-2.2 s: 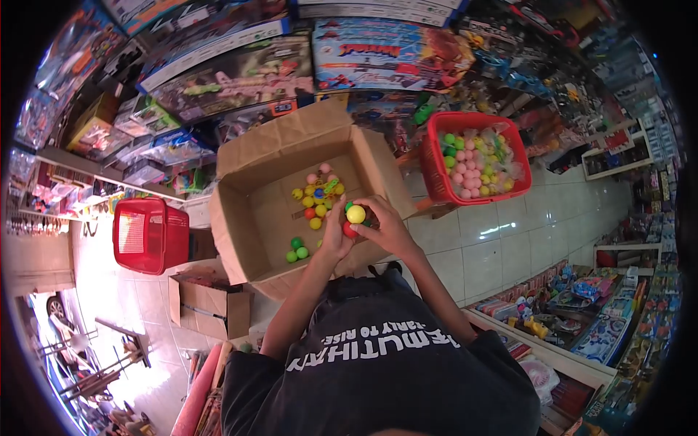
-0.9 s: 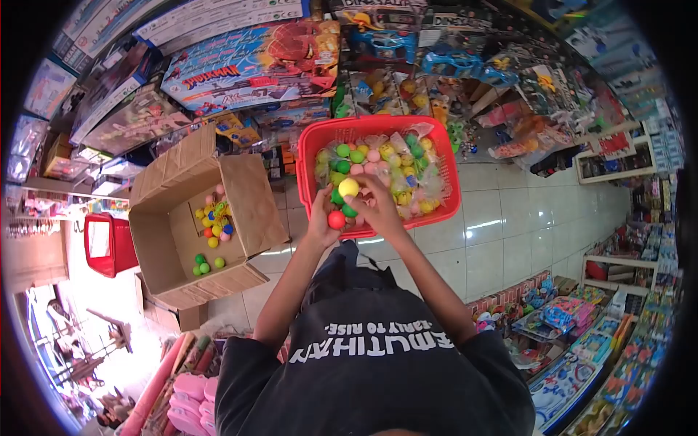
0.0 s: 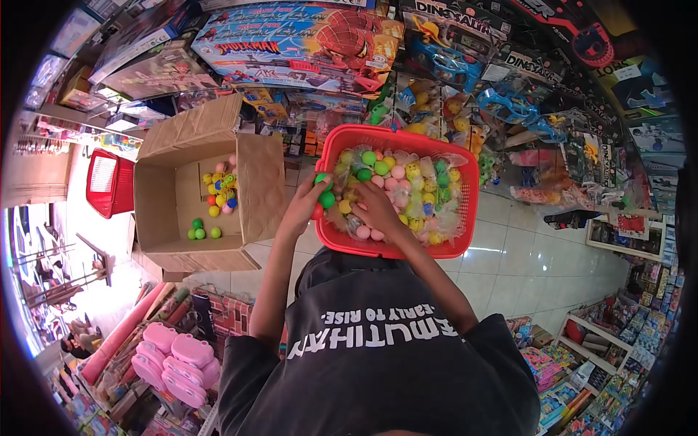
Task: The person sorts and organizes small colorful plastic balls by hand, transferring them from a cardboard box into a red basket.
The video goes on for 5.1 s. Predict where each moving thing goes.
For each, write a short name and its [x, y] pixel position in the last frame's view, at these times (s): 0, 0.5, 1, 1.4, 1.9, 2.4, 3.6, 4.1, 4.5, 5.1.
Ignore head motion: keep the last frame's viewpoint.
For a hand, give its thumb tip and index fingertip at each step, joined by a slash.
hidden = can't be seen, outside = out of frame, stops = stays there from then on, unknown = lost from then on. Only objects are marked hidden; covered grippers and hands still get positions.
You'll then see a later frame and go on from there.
dark green ball: [326, 199] [337, 211] [339, 224] stops
dark green ball: [323, 180] [343, 195] [320, 201] [320, 202] [336, 193] [350, 205] [349, 219] stops
red ball: [316, 213] [326, 219] [312, 215] [311, 216] [306, 210] [301, 204] hidden hidden hidden [342, 200]
left hand: [323, 176]/[332, 176] [342, 186]/[344, 195] [319, 185]/[330, 188] [318, 190]/[329, 187] [335, 183]/[334, 178] [298, 165]/[313, 177] [352, 195]/[343, 180] [340, 199]/[342, 196] [341, 204]/[345, 199] [341, 273]/[342, 265]
right hand: [354, 207]/[350, 188] [349, 204]/[346, 183] [344, 230]/[340, 215] [342, 230]/[340, 217] [345, 210]/[345, 184] [355, 216]/[352, 198] [364, 208]/[365, 201] [366, 206]/[366, 201] [368, 207]/[366, 200] [394, 276]/[387, 272]

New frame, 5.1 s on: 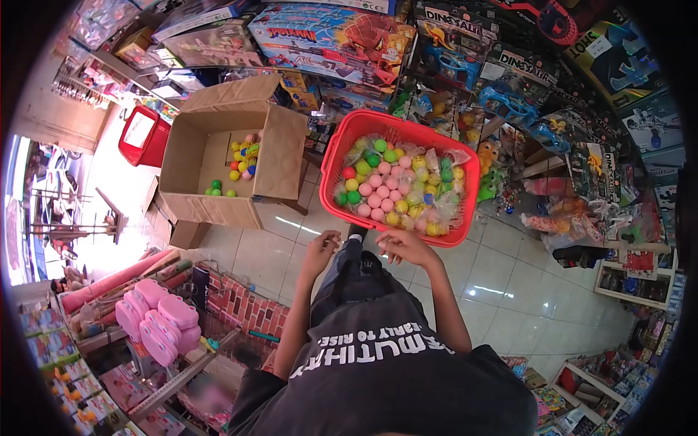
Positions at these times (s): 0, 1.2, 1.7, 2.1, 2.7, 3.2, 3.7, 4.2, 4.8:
dark green ball: [216, 184] [216, 184] [216, 184] [216, 184] [216, 184] [215, 184] [193, 169] [197, 178] [201, 189]
yellow-green ball: [230, 193] [230, 193] [230, 193] [230, 193] [207, 170] hidden hidden hidden hidden
left hand: [335, 241]/[338, 235] [243, 282]/[253, 283] [178, 220]/[186, 215] [188, 168]/[190, 162] [209, 166]/[215, 172] [209, 173]/[210, 175] [202, 157]/[207, 163] [207, 190]/[207, 189] [211, 185]/[211, 190]
right hand: [384, 246]/[378, 244] [274, 256]/[279, 254] [204, 169]/[204, 169] [224, 184]/[228, 180] [202, 178]/[210, 172] [216, 189]/[218, 181] [192, 172]/[196, 166] [213, 198]/[218, 191] [210, 199]/[212, 191]

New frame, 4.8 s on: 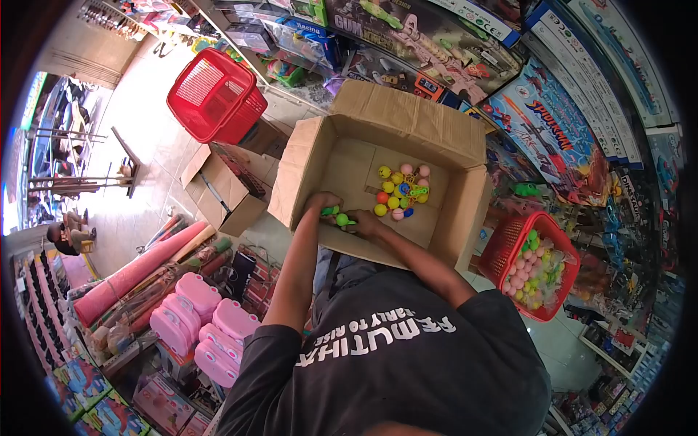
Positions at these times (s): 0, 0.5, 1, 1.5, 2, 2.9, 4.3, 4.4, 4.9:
dark green ball: [327, 211] [346, 196] [372, 220] [430, 259] [487, 325] [530, 287] hidden hidden hidden
light green ball: [342, 219] [362, 192] [380, 228] [421, 277] [479, 337] [527, 254] [537, 252] [537, 252] hidden
light green ball: [335, 209] [352, 183] [371, 206] [426, 245] [484, 313] [533, 269] [523, 233] [530, 238] hidden
yellow-green ball: hidden hidden [381, 202] [436, 243] [488, 303] [518, 259] [519, 239] [522, 240] [538, 240]
left hand: [342, 210]/[339, 216] [352, 167]/[359, 182] [371, 192]/[384, 201] [427, 228]/[438, 239] [490, 299]/[491, 305] [527, 267]/[532, 258] [535, 246]/[532, 234] [539, 249]/[533, 238] [551, 245]/[545, 239]
right hand: [344, 231]/[342, 217] [360, 204]/[365, 194] [364, 229]/[386, 218] [411, 284]/[431, 273] [470, 345]/[486, 335] [523, 259]/[532, 251] [524, 238]/[527, 227] [533, 242]/[536, 231] [548, 254]/[551, 240]

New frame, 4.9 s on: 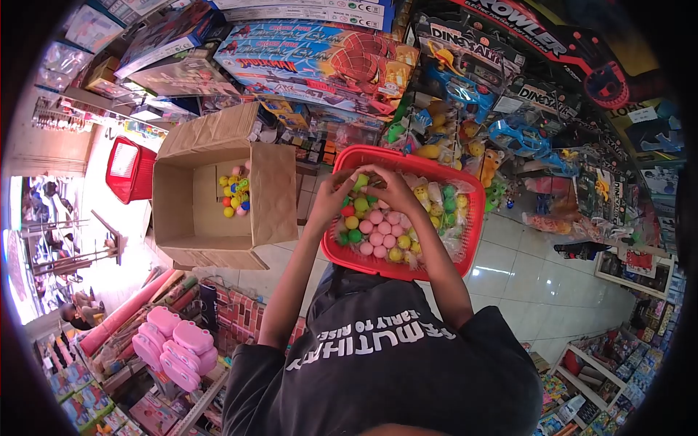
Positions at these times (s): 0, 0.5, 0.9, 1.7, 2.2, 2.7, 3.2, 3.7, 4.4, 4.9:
dark green ball: hidden [330, 201] hidden hidden hidden hidden hidden hidden hidden [358, 203]
left hand: [355, 178]/[356, 175] [339, 199]/[340, 188] [352, 209]/[345, 206] [363, 213]/[359, 198] [357, 212]/[359, 196] [355, 210]/[359, 197] [354, 210]/[359, 190] [354, 214]/[358, 198] [357, 227]/[360, 211] [343, 286]/[349, 279]
right hand: [363, 191]/[360, 172] [365, 197]/[361, 183] [365, 198]/[362, 186] [375, 213]/[375, 196] [371, 218]/[372, 203] [367, 221]/[367, 208] [371, 207]/[366, 191] [369, 210]/[361, 195] [368, 226]/[366, 210] [392, 291]/[393, 284]

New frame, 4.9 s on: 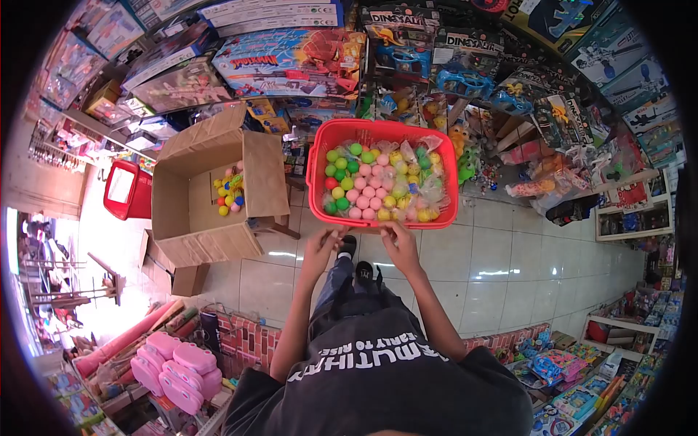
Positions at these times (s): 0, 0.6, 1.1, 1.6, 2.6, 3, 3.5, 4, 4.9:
bunch of colorful balls with strings: [229, 191] [229, 191] [229, 191] [229, 191] [215, 185] [201, 183] [187, 184] [184, 197] [187, 186]
light green ball: hidden hidden hidden hidden hidden [206, 200] [219, 200] [229, 199] [211, 188]
left hand: [335, 234]/[340, 229] [304, 295]/[303, 295] [250, 286]/[251, 286] [182, 233]/[190, 232] [201, 197]/[203, 193] [206, 191]/[202, 168] [191, 185]/[191, 180] [179, 197]/[181, 198] [182, 187]/[187, 185]
right hand: [383, 232]/[383, 226] [376, 288]/[378, 289] [298, 267]/[303, 265] [211, 219]/[214, 217] [212, 186]/[214, 179] [194, 181]/[195, 173] [178, 180]/[178, 172] [227, 202]/[223, 194] [205, 186]/[209, 185]

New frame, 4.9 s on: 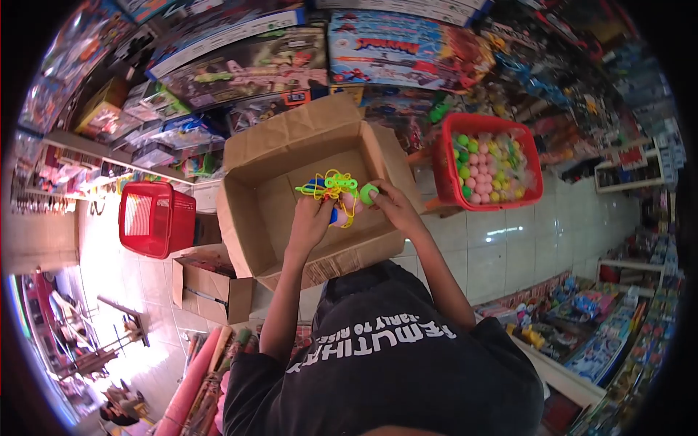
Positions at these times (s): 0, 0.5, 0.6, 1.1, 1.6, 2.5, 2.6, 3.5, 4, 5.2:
bunch of colorful balls with strings: [333, 196] [437, 175] [456, 169] [483, 150] [480, 149] [481, 152] [480, 152] [474, 148] [479, 153] [481, 161]
light green ball: [369, 194] [459, 184] [472, 178] [483, 139] [476, 134] [482, 135] stops
left hand: [330, 199]/[332, 196] [437, 172]/[437, 171] [456, 167]/[457, 167] [484, 148]/[482, 149] [479, 142]/[477, 144] [484, 143]/[482, 142] [481, 142]/[478, 142] [475, 161]/[470, 154] [481, 168]/[472, 157] [482, 173]/[482, 160]
right hand: [372, 193]/[365, 191] [468, 182]/[457, 180] [480, 176]/[470, 172] [482, 143]/[484, 133] [483, 146]/[480, 134] [492, 156]/[482, 149] [491, 155]/[481, 147] [481, 164]/[482, 148] [491, 173]/[488, 155] [487, 183]/[488, 162]

